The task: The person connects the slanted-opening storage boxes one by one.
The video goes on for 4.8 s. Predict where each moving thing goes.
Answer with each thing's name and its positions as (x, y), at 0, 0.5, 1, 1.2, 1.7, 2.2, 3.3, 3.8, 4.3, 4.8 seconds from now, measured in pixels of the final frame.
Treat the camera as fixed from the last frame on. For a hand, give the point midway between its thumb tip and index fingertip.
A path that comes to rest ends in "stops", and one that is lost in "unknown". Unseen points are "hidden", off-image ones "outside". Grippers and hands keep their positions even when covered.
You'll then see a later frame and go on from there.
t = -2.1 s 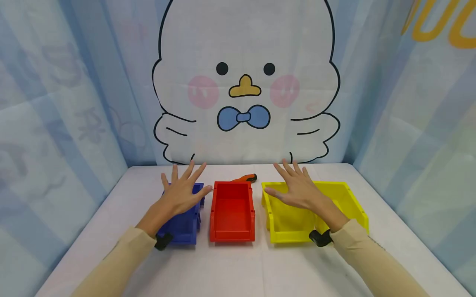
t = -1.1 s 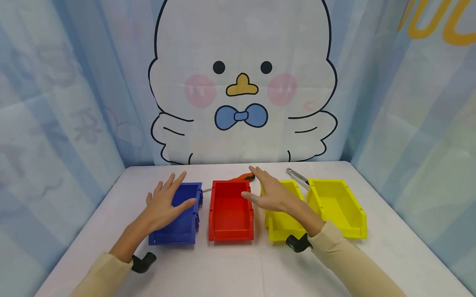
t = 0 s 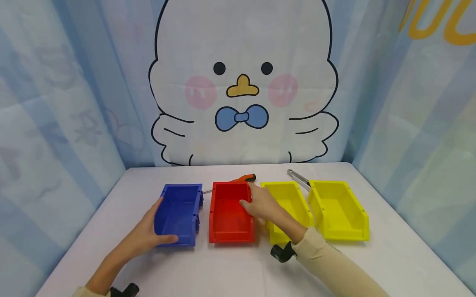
red plastic storage bin: (232, 213) (232, 213) (232, 213) (231, 212) (232, 207) (229, 201) (226, 199) (224, 199) stops
right hand: (246, 192) (246, 196) (246, 196) (247, 194) (248, 189) (245, 183) (242, 180) stops

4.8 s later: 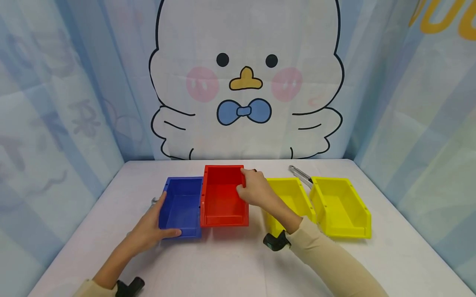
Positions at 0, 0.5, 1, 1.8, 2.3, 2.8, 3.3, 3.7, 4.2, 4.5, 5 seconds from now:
right hand: (241, 177) (241, 179) (220, 172) (207, 177) (205, 177) (204, 177) (204, 177) (204, 178) stops

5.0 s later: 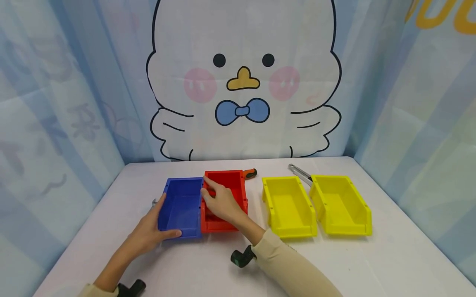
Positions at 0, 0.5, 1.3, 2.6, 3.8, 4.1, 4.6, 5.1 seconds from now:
right hand: (204, 182) (204, 185) (204, 186) (208, 189) (296, 179) (296, 185) stops

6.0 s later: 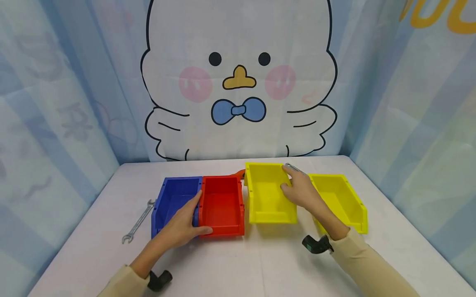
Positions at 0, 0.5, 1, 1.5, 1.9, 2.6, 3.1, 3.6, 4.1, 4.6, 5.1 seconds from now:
right hand: (284, 174) (282, 173) (281, 172) (281, 172) (280, 173) (279, 175) (279, 176) (259, 165) (245, 175) stops

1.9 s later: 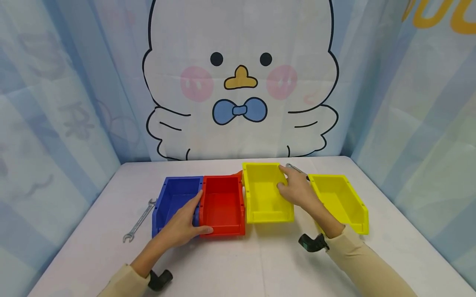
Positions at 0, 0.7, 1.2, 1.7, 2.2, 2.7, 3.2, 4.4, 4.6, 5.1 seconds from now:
right hand: (281, 174) (280, 176) (280, 176) (260, 165) (245, 175) (245, 176) (245, 177) (244, 182) stops

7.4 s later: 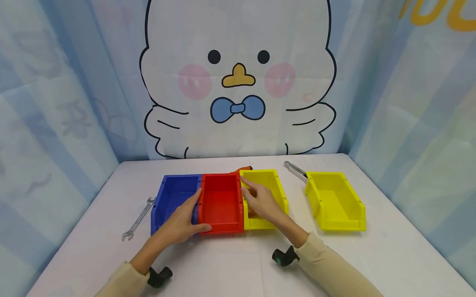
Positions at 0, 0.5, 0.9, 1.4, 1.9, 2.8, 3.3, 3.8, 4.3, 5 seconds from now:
yellow plastic storage bin: (335, 201) (335, 201) (335, 201) (335, 201) (335, 201) (335, 201) (336, 201) (336, 201) (324, 193) (311, 189)
right hand: (242, 182) (242, 183) (242, 184) (242, 185) (248, 185) (339, 179) (346, 185) (347, 185) (336, 177) (323, 171)

